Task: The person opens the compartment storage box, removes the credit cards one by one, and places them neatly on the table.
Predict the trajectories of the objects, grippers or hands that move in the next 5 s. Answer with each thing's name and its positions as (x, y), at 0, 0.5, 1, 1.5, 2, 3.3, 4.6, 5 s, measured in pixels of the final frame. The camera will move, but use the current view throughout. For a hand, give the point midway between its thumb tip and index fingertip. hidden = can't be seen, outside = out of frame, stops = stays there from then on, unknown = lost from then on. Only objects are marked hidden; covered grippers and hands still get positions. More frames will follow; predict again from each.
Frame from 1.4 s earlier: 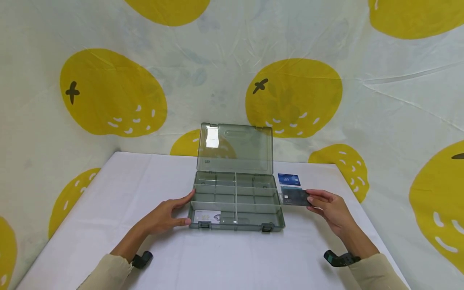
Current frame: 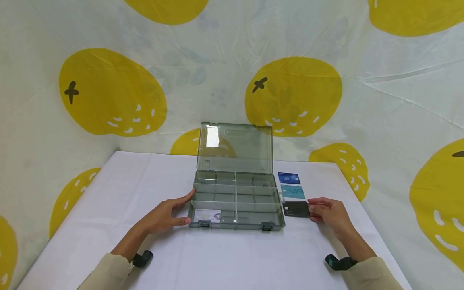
right hand: (315, 205) (311, 197) (284, 195) (254, 200) (231, 204) (209, 205) (207, 212) (207, 212)

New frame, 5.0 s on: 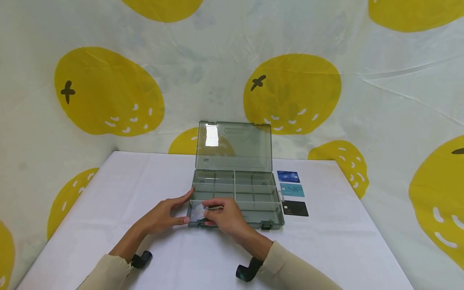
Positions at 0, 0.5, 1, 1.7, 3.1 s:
white credit card: (202, 211) (204, 209) (218, 203) (253, 200) (303, 219)
right hand: (206, 211) (214, 207) (232, 201) (269, 198) (319, 216)

